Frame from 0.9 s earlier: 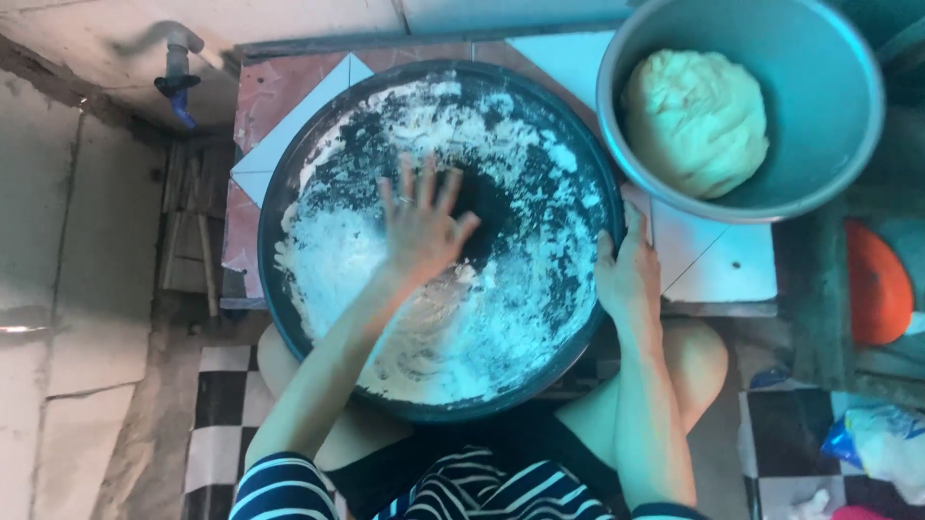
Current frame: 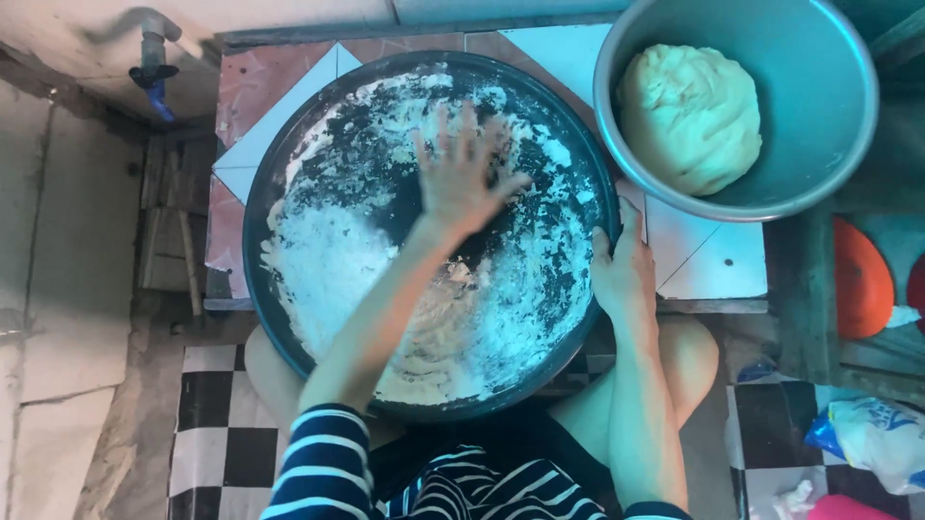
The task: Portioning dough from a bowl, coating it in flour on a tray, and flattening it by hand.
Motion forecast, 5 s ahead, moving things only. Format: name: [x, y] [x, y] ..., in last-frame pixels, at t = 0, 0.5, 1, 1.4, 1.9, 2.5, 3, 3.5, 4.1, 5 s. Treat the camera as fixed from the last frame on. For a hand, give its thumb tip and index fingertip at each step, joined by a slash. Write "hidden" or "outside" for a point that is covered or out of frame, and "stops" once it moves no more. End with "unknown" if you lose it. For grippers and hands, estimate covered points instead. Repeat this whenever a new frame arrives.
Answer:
small dough ball: hidden hidden hidden hidden [453, 225] [430, 220] hidden hidden hidden hidden
left hand: [529, 177]/[497, 116] [550, 187]/[520, 125] [548, 230]/[523, 163] [491, 214]/[450, 155] [393, 165]/[350, 127] [292, 202]/[263, 182] [299, 206]/[262, 183] [297, 205]/[265, 184] [298, 202]/[265, 180] [304, 204]/[255, 178]
right hand: [598, 229]/[617, 198] [597, 232]/[621, 199] [593, 233]/[616, 203] [592, 230]/[614, 200] [591, 226]/[613, 194] [421, 224]/[416, 180] [460, 201]/[445, 161] [440, 187]/[445, 152] [440, 215]/[434, 174] [396, 173]/[399, 132]

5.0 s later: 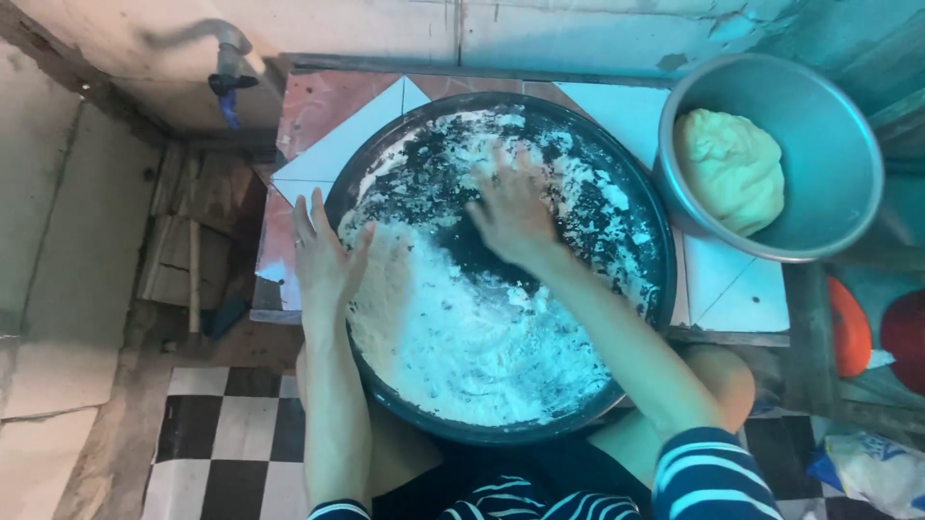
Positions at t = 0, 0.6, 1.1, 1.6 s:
right hand: [468, 200]/[469, 162] [458, 193]/[464, 149] [436, 220]/[436, 187] [420, 264]/[417, 226]

